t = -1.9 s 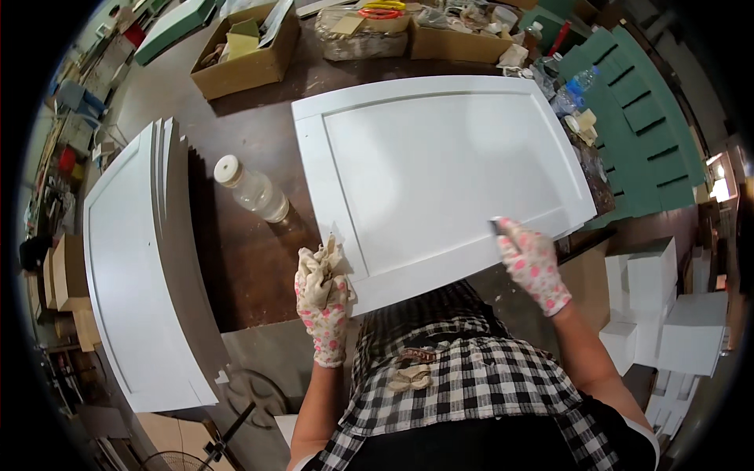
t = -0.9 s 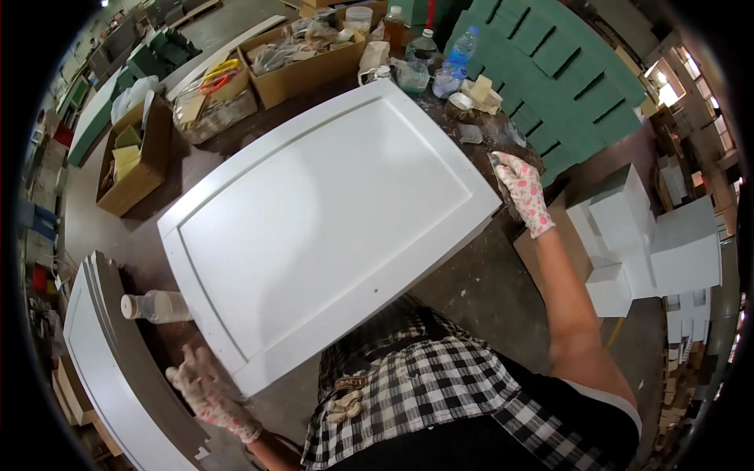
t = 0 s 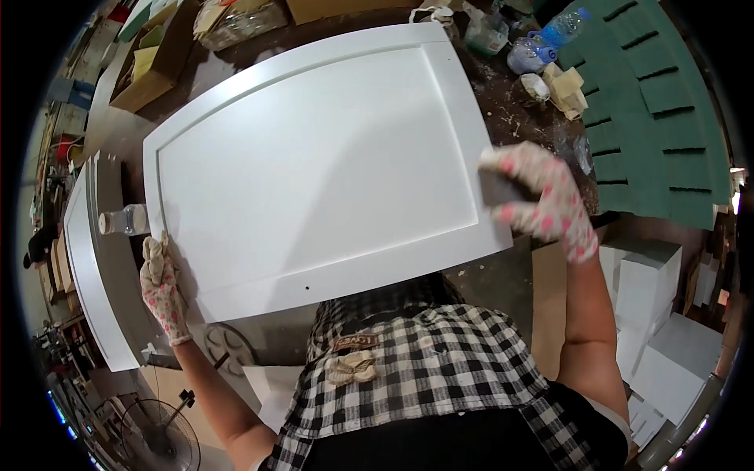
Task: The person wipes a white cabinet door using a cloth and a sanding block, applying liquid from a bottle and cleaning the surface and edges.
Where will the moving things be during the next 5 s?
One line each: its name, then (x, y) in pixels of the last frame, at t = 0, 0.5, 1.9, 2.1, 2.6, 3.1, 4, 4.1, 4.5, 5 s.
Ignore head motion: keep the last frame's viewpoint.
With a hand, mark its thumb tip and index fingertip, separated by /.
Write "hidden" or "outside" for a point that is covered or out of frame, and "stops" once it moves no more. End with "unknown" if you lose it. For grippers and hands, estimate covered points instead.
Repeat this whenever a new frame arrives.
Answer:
crumpled beige cloth: (157, 253) (169, 239) (173, 239) (177, 233) (177, 232) (171, 244) (176, 248) (176, 250) (173, 253) (177, 248)
dark gray sanding block: (504, 188) (263, 281) (236, 292) (226, 293) (281, 273) (493, 218) (487, 178) (472, 136) (453, 88) (500, 162)
left hand: (163, 261)/(152, 245) (178, 244)/(171, 236) (179, 242)/(179, 235) (182, 235)/(181, 230) (186, 238)/(173, 220) (181, 238)/(177, 223) (179, 250)/(164, 234) (180, 253)/(167, 241) (180, 256)/(165, 244) (183, 252)/(167, 237)
right hand: (494, 217)/(486, 157) (272, 302)/(249, 265) (237, 307)/(217, 277) (230, 307)/(210, 277) (274, 289)/(282, 264) (475, 216)/(501, 196) (480, 191)/(474, 151) (467, 149)/(458, 111) (452, 100)/(437, 68) (494, 180)/(491, 136)

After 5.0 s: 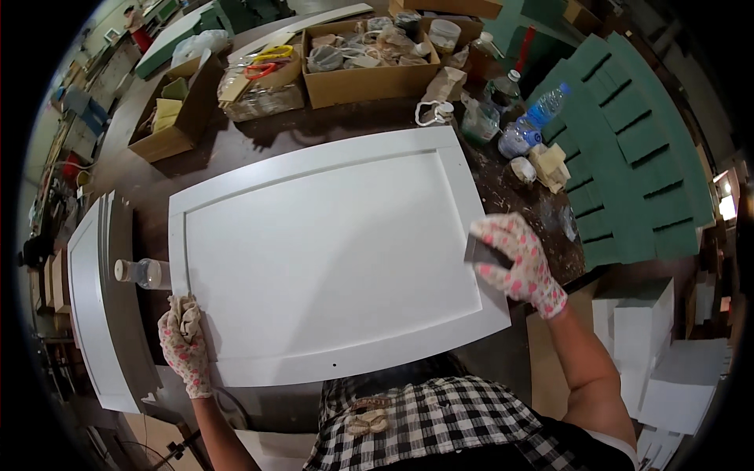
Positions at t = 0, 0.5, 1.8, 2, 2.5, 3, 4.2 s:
white cabinet door: (332, 257) (332, 257) (332, 257) (332, 257) (332, 257) (317, 251) (311, 264)
crumpled beige cloth: (185, 317) (194, 321) (211, 319) (220, 319) (214, 317) (183, 311) (180, 281)
dark gray sanding block: (484, 252) (390, 164) (211, 205) (219, 204) (220, 199) hidden (391, 324)
left hand: (191, 321)/(175, 305) (201, 324)/(182, 309) (219, 332)/(194, 310) (225, 338)/(201, 308) (222, 333)/(196, 308) (188, 319)/(181, 306) (186, 286)/(175, 266)
right hand: (479, 269)/(476, 231) (387, 173)/(380, 146) (218, 212)/(200, 196) (224, 209)/(201, 194) (226, 207)/(204, 189) (424, 154)/(414, 131) (389, 337)/(380, 304)

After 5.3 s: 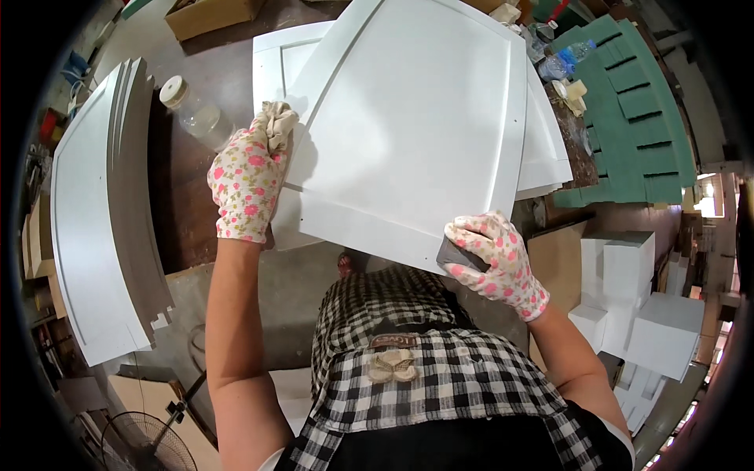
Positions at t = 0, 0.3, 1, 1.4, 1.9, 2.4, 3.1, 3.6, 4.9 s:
white cabinet door: (412, 124) (411, 113) (416, 105) (425, 111) (424, 120) (424, 114) (405, 120) (386, 120) (382, 169)
crumpled beige cloth: (276, 124) (277, 122) (287, 120) (286, 119) (269, 126) (263, 123) (243, 130) (219, 142) (273, 347)
dark gray sanding block: (459, 256) (364, 220) (319, 198) (316, 195) (491, 268) (474, 261) (497, 211) (502, 221) hidden
left hand: (279, 138)/(262, 125) (284, 136)/(279, 124) (296, 126)/(297, 113) (295, 127)/(290, 113) (277, 131)/(278, 113) (275, 130)/(268, 111) (254, 138)/(243, 112) (224, 162)/(213, 124) (276, 327)/(249, 314)
right hand: (442, 267)/(443, 230) (361, 235)/(354, 196) (320, 220)/(315, 178) (309, 209)/(308, 174) (481, 279)/(482, 241) (465, 273)/(473, 248) (493, 222)/(489, 191) (503, 233)/(483, 208) (475, 48)/(466, 45)

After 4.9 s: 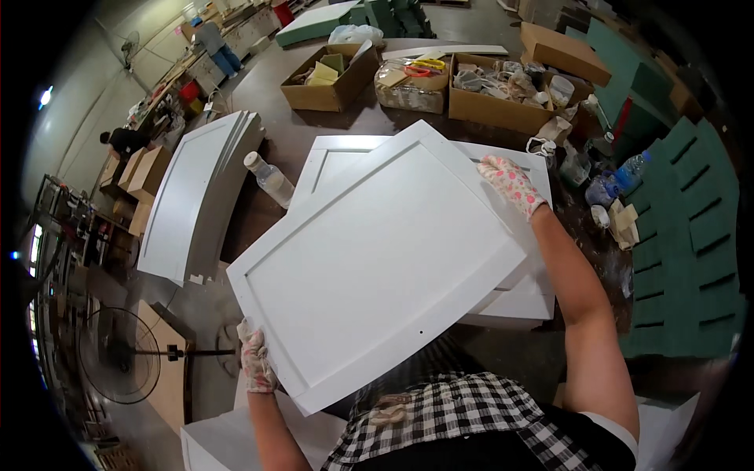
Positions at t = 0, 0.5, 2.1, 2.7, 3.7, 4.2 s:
white cabinet door: (371, 261) (369, 254) (376, 326) (430, 236) (444, 248) (405, 229)
crumpled beige cloth: (250, 341) (216, 339) (196, 280) (270, 204) (271, 192) (320, 201)
left hand: (257, 330)/(249, 315) (219, 321)/(203, 299) (213, 288)/(214, 286) (281, 209)/(279, 194) (274, 202)/(272, 188) (280, 204)/(282, 186)
right hand: (480, 167)/(484, 162) (591, 291)/(590, 270) (645, 349)/(659, 321) (575, 223)/(578, 212) (524, 216)/(536, 193) (336, 218)/(332, 196)

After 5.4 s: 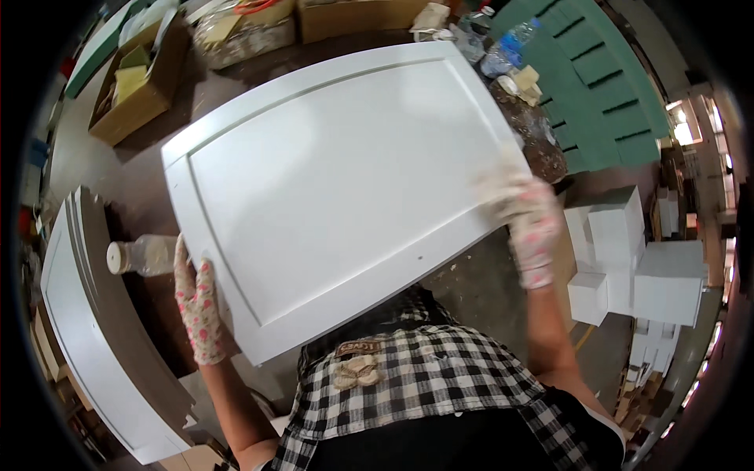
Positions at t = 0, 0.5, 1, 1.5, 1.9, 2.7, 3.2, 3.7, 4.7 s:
crumpled beige cloth: (501, 188) (538, 153) (512, 142) (489, 149) (482, 150) (378, 95) (322, 100) (336, 157) (522, 168)
clear bottle with white cap: (144, 256) (144, 256) (144, 256) (144, 256) (144, 256) (254, 202) (197, 210) (146, 265) (147, 271)
left hand: (203, 263)/(185, 235) (156, 273)/(138, 256) (146, 270)/(128, 259) (139, 287)/(131, 273) (168, 294)/(128, 301) (251, 232)/(215, 181) (196, 238)/(168, 166) (175, 249)/(148, 250) (377, 285)/(376, 238)
right hand: (518, 209)/(515, 192) (559, 176)/(551, 164) (535, 163)/(527, 142) (501, 163)/(503, 140) (504, 157)/(506, 138) (419, 106)/(401, 76) (360, 123)/(327, 107) (390, 154)/(373, 115) (517, 173)/(523, 173)

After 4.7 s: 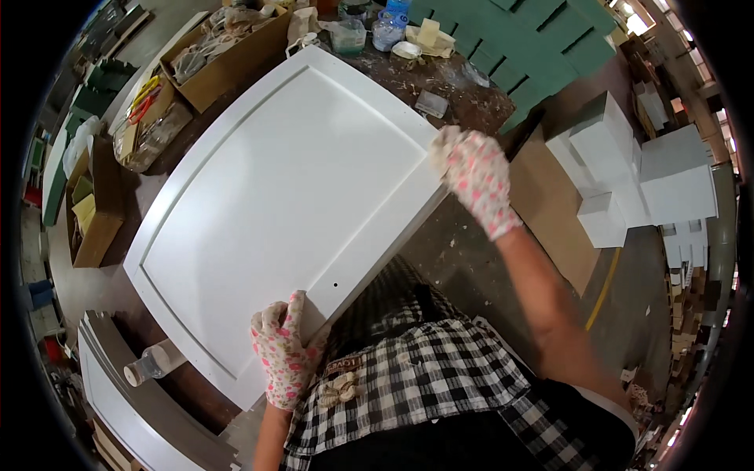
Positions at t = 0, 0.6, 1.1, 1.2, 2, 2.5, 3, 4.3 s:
crumpled beige cloth: (445, 153) (463, 145) (331, 99) (308, 74) (242, 112) (290, 72) (133, 252) (245, 384)
left hand: (321, 328)/(299, 292) (345, 310)/(324, 270) (399, 265)/(410, 223) (401, 262)/(412, 223) (410, 256)/(425, 224) (423, 244)/(432, 219) (446, 227)/(453, 204) (434, 190)/(442, 167)
right hand: (441, 162)/(448, 158) (472, 145)/(476, 140) (339, 101)/(334, 95) (309, 76)/(308, 72) (243, 112)/(250, 108) (294, 78)/(292, 77) (136, 244)/(137, 242) (237, 359)/(225, 365)

